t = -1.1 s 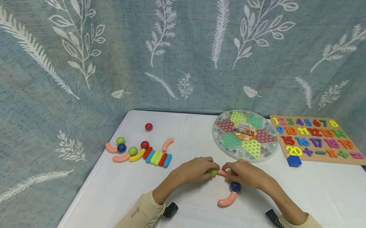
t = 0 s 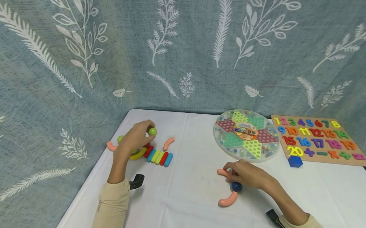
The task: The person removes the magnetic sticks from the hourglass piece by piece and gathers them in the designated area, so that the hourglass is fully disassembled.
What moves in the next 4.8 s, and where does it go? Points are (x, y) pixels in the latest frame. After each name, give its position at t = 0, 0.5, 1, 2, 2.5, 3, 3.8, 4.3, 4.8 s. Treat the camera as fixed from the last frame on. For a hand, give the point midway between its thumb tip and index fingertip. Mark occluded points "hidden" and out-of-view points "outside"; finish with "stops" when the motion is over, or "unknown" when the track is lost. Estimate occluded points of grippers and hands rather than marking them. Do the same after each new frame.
green magnetic ball: (153, 132) (138, 139) stops
curved pink magnetic stick: (226, 174) (227, 173) (226, 174) (218, 175) (191, 149) (172, 142) stops
dark blue magnetic ball: (236, 187) (236, 187) (236, 185) (230, 175) (231, 175) (231, 176) (222, 176) (223, 173) (222, 171)
curved pink magnetic stick: (229, 201) (229, 201) (230, 200) (238, 191) (238, 191) (238, 191) (237, 183) (236, 185) (227, 184)
short light blue magnetic stick: (169, 160) (169, 160) (169, 160) (169, 160) (169, 160) (169, 160) (178, 167) (179, 163) (179, 163)
left hand: (150, 133) (134, 139) (140, 134) (211, 174) (187, 149) (169, 143) (187, 150) (205, 168) (211, 170)

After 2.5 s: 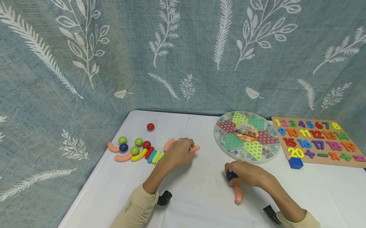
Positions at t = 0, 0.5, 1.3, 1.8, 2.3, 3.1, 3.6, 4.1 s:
curved pink magnetic stick: (192, 150) (173, 143) stops
dark blue magnetic ball: (232, 177) (231, 177) (223, 177) (224, 174) (222, 172) (216, 176) (212, 172) (172, 138)
curved pink magnetic stick: (238, 193) (238, 193) (238, 184) (237, 186) (227, 185) (224, 185) stops
short light blue magnetic stick: (169, 160) (169, 160) (179, 168) (179, 164) stops
left hand: (188, 150) (169, 144) (188, 151) (206, 169) (212, 172) (211, 176) (206, 172) (172, 139)

